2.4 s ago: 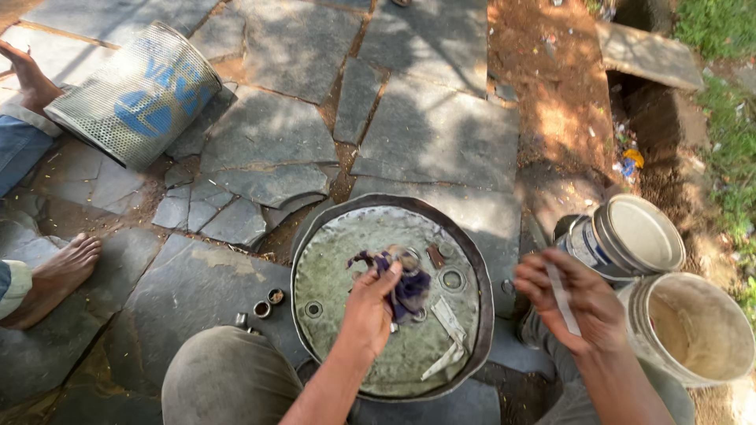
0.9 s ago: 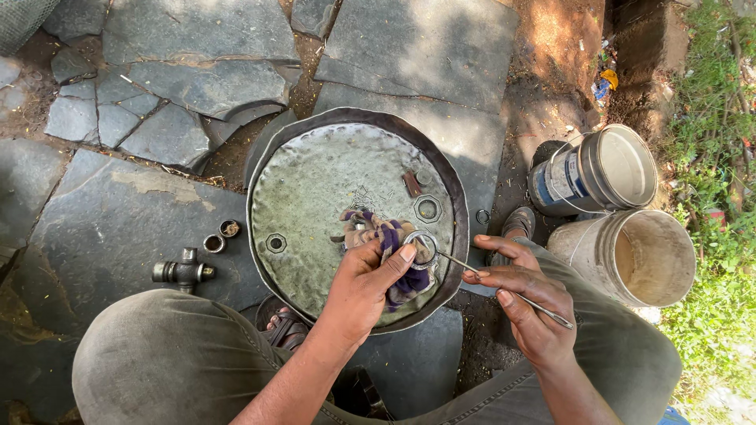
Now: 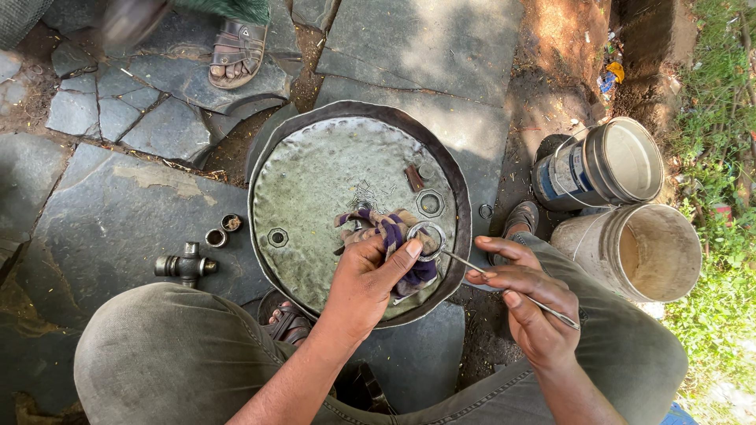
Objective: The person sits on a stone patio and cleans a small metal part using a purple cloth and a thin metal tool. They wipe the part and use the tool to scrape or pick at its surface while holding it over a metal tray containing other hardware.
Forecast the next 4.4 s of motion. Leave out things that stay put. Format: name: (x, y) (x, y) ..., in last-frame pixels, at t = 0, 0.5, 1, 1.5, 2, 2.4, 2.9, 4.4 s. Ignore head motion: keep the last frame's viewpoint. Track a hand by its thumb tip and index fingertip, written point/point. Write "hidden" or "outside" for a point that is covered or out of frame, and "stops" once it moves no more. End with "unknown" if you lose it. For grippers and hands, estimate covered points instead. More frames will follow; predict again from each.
purple and beige striped cloth: (390, 246) (395, 255) (397, 258) (383, 238) (393, 244) (388, 240) (383, 233) (380, 227)
round metal bearing cap: (425, 241) (409, 226) (406, 225) (412, 226) (401, 221) (401, 220) (391, 212) (373, 204)
thin metal pick tool: (509, 289) (478, 295) (492, 305) (481, 295) (453, 296) (447, 295) (449, 298) hidden
left hand: (413, 247)/(424, 251) (395, 233)/(410, 230) (387, 229)/(404, 234) (396, 235)/(409, 235) (381, 230)/(394, 230) (382, 232)/(394, 231) (372, 227)/(387, 226) (352, 220)/(374, 209)
right hand: (508, 297)/(489, 282) (474, 309)/(461, 290) (478, 309)/(459, 294) (469, 296)/(459, 273) (443, 306)/(434, 275) (440, 305)/(430, 277) (445, 304)/(431, 278) (411, 285)/(411, 254)

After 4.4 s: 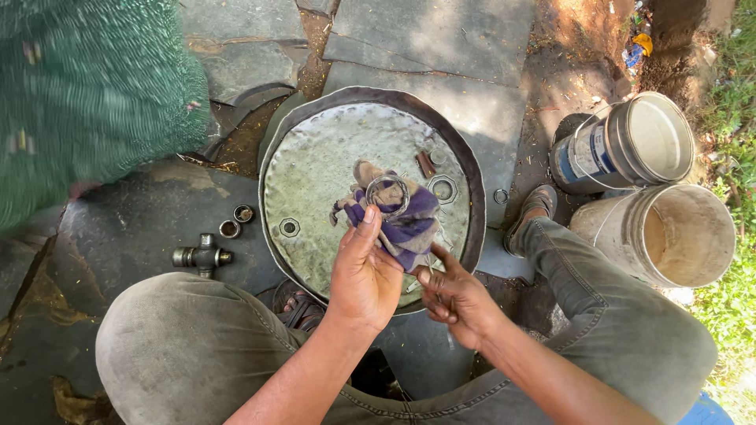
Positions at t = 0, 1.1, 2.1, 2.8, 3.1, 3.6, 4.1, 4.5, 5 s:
purple and beige striped cloth: (395, 218) (396, 220) (413, 232) (416, 237) (411, 242) (417, 239) (417, 244) (441, 241) (406, 208)
round metal bearing cap: (387, 196) (409, 203) hidden (447, 252) (447, 254) (447, 257) (448, 260) hidden hidden
thin metal pick tool: hidden hidden (472, 265) (477, 256) (470, 268) (487, 250) (484, 259) (516, 264) (567, 273)
left hand: (366, 212)/(388, 201) (397, 221)/(407, 215) (439, 267)/(434, 260) (447, 272)/(435, 268) (433, 279)/(423, 278) (441, 277)/(424, 280) (444, 281)/(428, 278) (425, 242)/(438, 237) (328, 192)/(324, 188)
right hand: (425, 276)/(427, 246) (478, 234)/(467, 234) (470, 261)/(467, 246) (475, 253)/(473, 238) (476, 260)/(465, 247) (468, 250)/(467, 245) (463, 260)/(457, 252) (509, 238)/(510, 228) (544, 242)/(557, 240)

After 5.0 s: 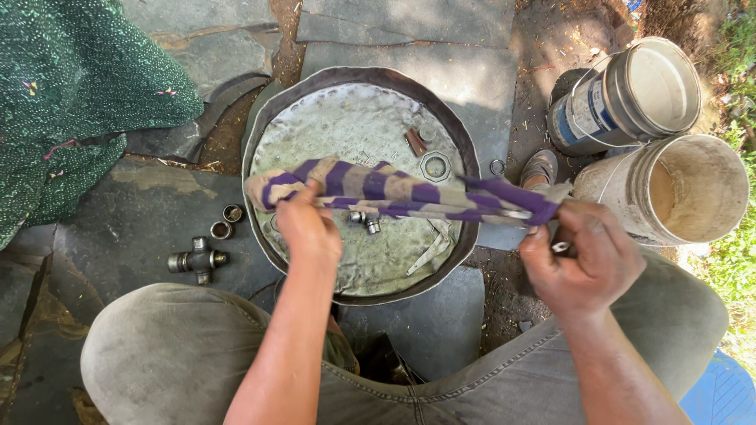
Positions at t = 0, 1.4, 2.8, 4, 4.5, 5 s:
purple and beige striped cloth: (390, 192) (410, 225) (413, 231) (407, 229) (405, 226) (411, 232)
thin metal pick tool: (560, 247) (455, 255) (506, 232) (452, 273) (478, 245) (455, 273)
left hand: (313, 182)/(308, 179) (435, 254)/(432, 246) (426, 240)/(429, 239) (434, 259)/(426, 253) stops
right hand: (534, 216)/(548, 213) (466, 251)/(454, 229) (476, 239)/(477, 216) (447, 252)/(445, 239) (458, 243)/(455, 230) (451, 253)/(448, 239)

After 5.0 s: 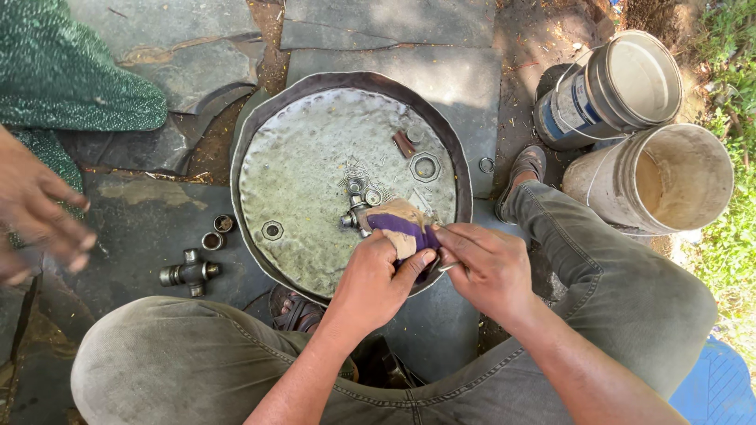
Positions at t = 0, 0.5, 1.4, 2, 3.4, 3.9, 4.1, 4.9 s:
round metal bearing cap: hidden hidden (430, 227) (438, 238) (437, 237) (447, 230) (442, 232) (420, 235)
thin metal pick tool: (446, 267) (476, 240) (462, 239) (455, 237) (465, 231) (475, 224) (459, 233) (462, 239)
left hand: (429, 254)/(420, 249) (429, 256)/(427, 250) (424, 244)/(427, 248) (431, 255)/(428, 245) (430, 254)/(428, 249) (418, 251)/(426, 263) (432, 250)/(428, 251) (412, 233)/(417, 231)
right hand: (443, 247)/(439, 232) (448, 237)/(447, 227) (453, 235)/(448, 210) (440, 240)/(434, 230) (447, 241)/(442, 227) (460, 228)/(458, 212) (452, 234)/(451, 218) (435, 251)/(432, 242)

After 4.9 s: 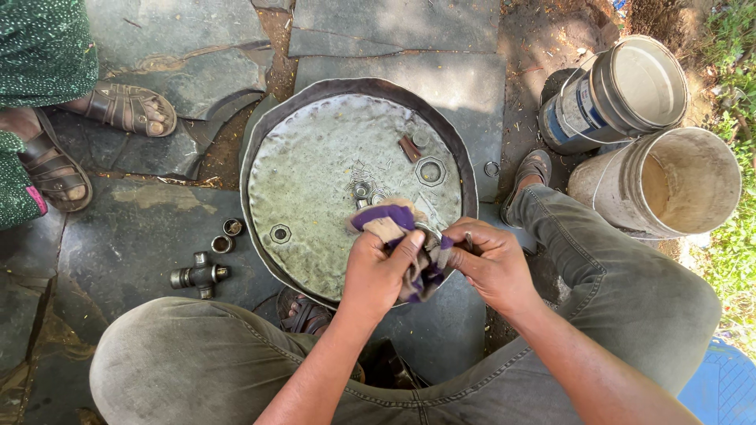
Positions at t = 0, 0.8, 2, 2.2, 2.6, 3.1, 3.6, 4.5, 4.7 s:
purple and beige striped cloth: (402, 238) (419, 236) (416, 241) (409, 227) (411, 234) (406, 228) (414, 240) (434, 246) (433, 249)
round metal bearing cap: (426, 237) (431, 230) (447, 243) (449, 240) (447, 238) (446, 234) (428, 231) (412, 238) (412, 239)
thin metal pick tool: (469, 242) hidden (469, 241) (467, 239) (460, 250) (471, 262) (465, 255) hidden hidden
left hand: (419, 235)/(424, 233) (413, 232)/(420, 231) (448, 264)/(445, 259) (443, 264)/(440, 255) (447, 264)/(441, 255) (444, 254)/(435, 255) (401, 229)/(422, 232) (394, 225)/(419, 219) (393, 224)/(422, 217)
right hand: (442, 253)/(439, 244) (477, 232)/(473, 213) (460, 244)/(462, 227) (452, 243)/(447, 237) (456, 246)/(453, 227) (449, 240)/(444, 241) (457, 253)/(460, 238) (510, 229)/(503, 203) (508, 218)/(485, 216)

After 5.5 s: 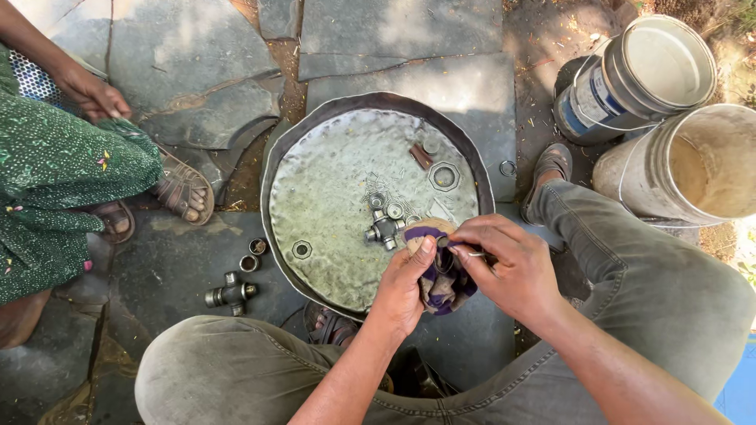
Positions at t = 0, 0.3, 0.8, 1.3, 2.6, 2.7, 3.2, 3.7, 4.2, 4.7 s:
purple and beige striped cloth: (437, 266) (441, 274) (441, 280) (441, 281) (417, 248) (419, 251) (415, 240) (413, 240) (409, 236) (402, 240)
round metal bearing cap: (439, 244) hidden hidden hidden (441, 255) (442, 255) (446, 259) (443, 259) (441, 255) (432, 252)
thin metal pick tool: (472, 254) (470, 266) (469, 263) hidden (482, 241) (485, 240) (485, 232) (487, 270) (497, 227) (466, 279)
left hand: (427, 242)/(448, 243) (431, 245)/(451, 246) (435, 248)/(456, 252) (440, 254)/(453, 261) (446, 271)/(443, 269) (449, 273)/(442, 274) (456, 280)/(437, 278) (450, 281)/(440, 270) (452, 279)/(432, 265) (441, 278)/(428, 257)
right hand: (457, 252)/(458, 239) (450, 260)/(452, 247) (454, 256)/(457, 245) (455, 260)/(447, 243) (455, 252)/(461, 243) (456, 249)/(461, 242) (457, 249)/(460, 248) (452, 262)/(453, 264) (469, 242)/(462, 234) (463, 270)/(448, 259)

